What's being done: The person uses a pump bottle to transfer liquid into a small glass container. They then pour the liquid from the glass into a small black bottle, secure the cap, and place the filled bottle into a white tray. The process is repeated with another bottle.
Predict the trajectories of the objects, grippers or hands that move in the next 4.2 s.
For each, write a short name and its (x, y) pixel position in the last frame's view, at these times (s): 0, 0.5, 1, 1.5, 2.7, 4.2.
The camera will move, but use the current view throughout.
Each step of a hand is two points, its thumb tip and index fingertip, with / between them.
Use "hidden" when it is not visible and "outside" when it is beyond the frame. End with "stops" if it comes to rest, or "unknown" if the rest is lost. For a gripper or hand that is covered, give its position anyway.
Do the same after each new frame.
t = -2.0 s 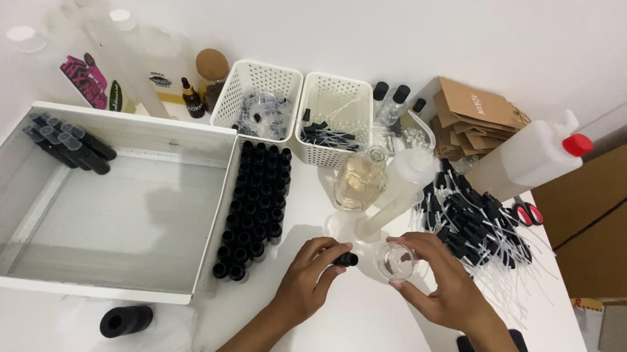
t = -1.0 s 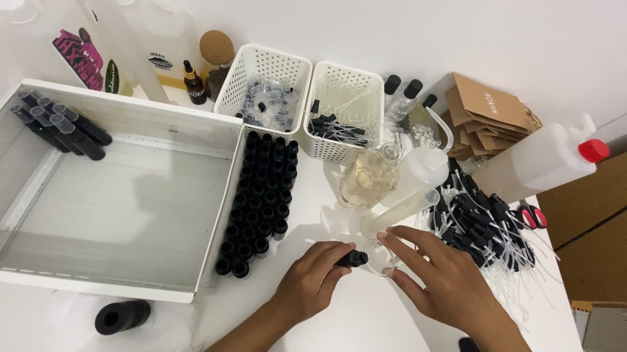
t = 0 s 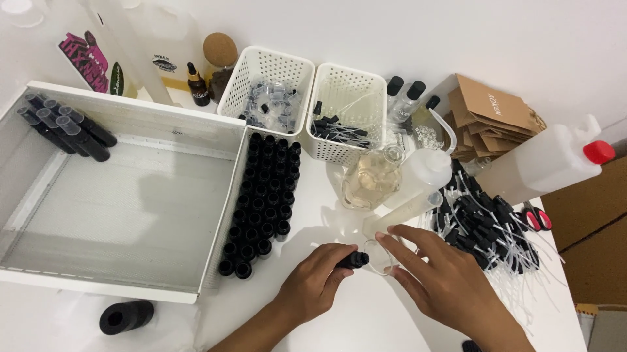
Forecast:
small glass beaker: (382, 255) (381, 255) (381, 255) (379, 255) (375, 253) (369, 248)
right hand: (390, 267)/(382, 237) (389, 266)/(380, 236) (390, 264)/(379, 236) (389, 265)/(376, 236) (398, 258)/(370, 234) (413, 255)/(354, 241)

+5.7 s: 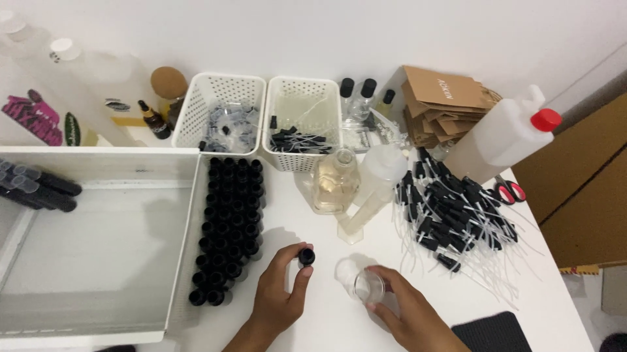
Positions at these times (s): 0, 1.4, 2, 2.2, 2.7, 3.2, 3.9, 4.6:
small black bottle: (306, 258) (315, 259) (308, 251) (310, 253) (306, 254) (296, 254) (292, 257) (302, 265)
black spray pump with dip tube: hidden (444, 215) (394, 189) (384, 191) (383, 208) (327, 229) (311, 240) (327, 251)
left hand: (307, 269)/(304, 245) (317, 270)/(314, 248) (311, 260)/(306, 239) (312, 263)/(309, 242) (308, 264)/(304, 242) (292, 269)/(293, 240) (293, 266)/(294, 242) (316, 271)/(305, 247)
right hand: (371, 306)/(370, 270) (446, 219)/(449, 207) (399, 195)/(398, 179) (386, 196)/(384, 181) (383, 217)/(384, 195) (328, 238)/(325, 223) (313, 245)/(302, 236) (306, 247)/(340, 258)

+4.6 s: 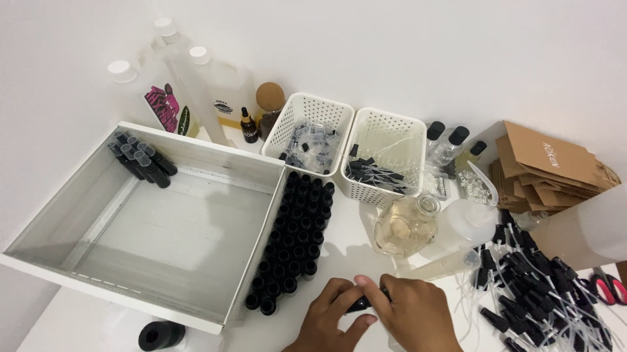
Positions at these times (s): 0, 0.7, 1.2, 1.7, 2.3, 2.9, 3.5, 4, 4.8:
small black bottle: (358, 304) (353, 312) (349, 307) (355, 310) (364, 287) (389, 310) (391, 292) (387, 281) (400, 286)
black spray pump with dip tube: (382, 295) (380, 303) (370, 300) (365, 302) (383, 278) (404, 291) (412, 273) (372, 263) (382, 264)
left hand: (371, 315)/(365, 286) (369, 320)/(364, 299) (360, 310)/(369, 296) (353, 316)/(374, 302) (361, 300)/(365, 271) (400, 325)/(406, 289) (385, 315)/(373, 282) (298, 152)/(298, 149) (313, 156)/(312, 150)
right hand: (362, 285)/(393, 307) (366, 301)/(387, 309) (367, 306)/(368, 293) (361, 317)/(343, 289) (371, 285)/(361, 273) (408, 308)/(375, 297) (411, 283)/(389, 265) (382, 275)/(370, 275) (394, 275)/(377, 274)

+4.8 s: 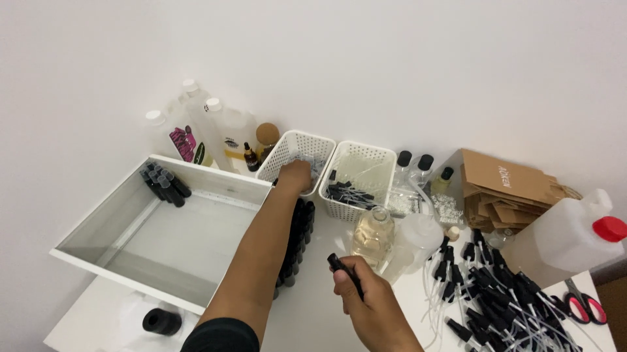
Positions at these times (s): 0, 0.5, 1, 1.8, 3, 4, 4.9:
small black bottle: (349, 281) (346, 277) (328, 290) hidden (177, 179) hidden (167, 187)
black spray pump with dip tube: (335, 262) (332, 261) (313, 273) hidden hidden hidden hidden
plastic graduated cylinder: (397, 265) (397, 265) (397, 265) (397, 265) (397, 265) (397, 265) (353, 284)
left hand: (304, 183)/(304, 178) (293, 167)/(292, 175) (284, 252)/(298, 231) (323, 304)/(316, 289) (179, 179)/(183, 175) (179, 178)/(182, 165) (350, 308)/(347, 290)
right hand: (340, 269)/(334, 273) (337, 273)/(325, 272) (318, 283)/(310, 283) (329, 295)/(325, 304) (347, 279)/(323, 274) (445, 305)/(413, 279) (357, 296)/(361, 266)

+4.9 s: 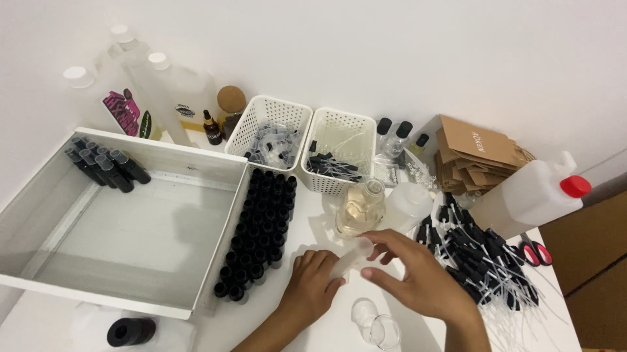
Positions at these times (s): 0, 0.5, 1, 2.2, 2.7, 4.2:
plastic graduated cylinder: (351, 259) (336, 245) (327, 245) (342, 242) (347, 241) (348, 238)
round clear glass bottle: (360, 209) (360, 209) (360, 219) (397, 257) (403, 251) (408, 245)
left hand: (342, 281)/(338, 263) (320, 272)/(324, 244) (314, 276)/(313, 236) (330, 271)/(326, 247) stops
right hand: (363, 272)/(361, 241) (362, 232)/(392, 187) (354, 240)/(375, 202) (384, 276)/(411, 235) (394, 278)/(393, 227) (402, 275)/(387, 222)

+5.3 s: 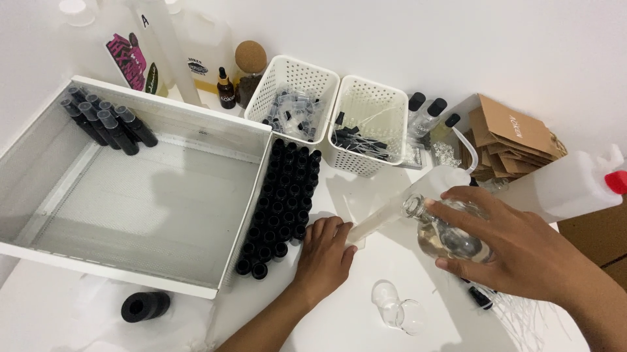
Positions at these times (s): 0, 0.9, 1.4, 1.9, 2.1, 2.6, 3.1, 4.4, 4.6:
round clear glass bottle: (452, 232) (452, 232) (453, 232) (453, 232) (453, 232) (453, 232) (452, 233) (430, 237) (413, 232)
right hand: (443, 263)/(427, 205) (445, 263)/(428, 207) (444, 263)/(428, 205) (445, 264)/(428, 204) (447, 264)/(428, 204) (446, 263)/(429, 205) (447, 264)/(428, 202) (419, 266)/(423, 206) (401, 254)/(417, 201)

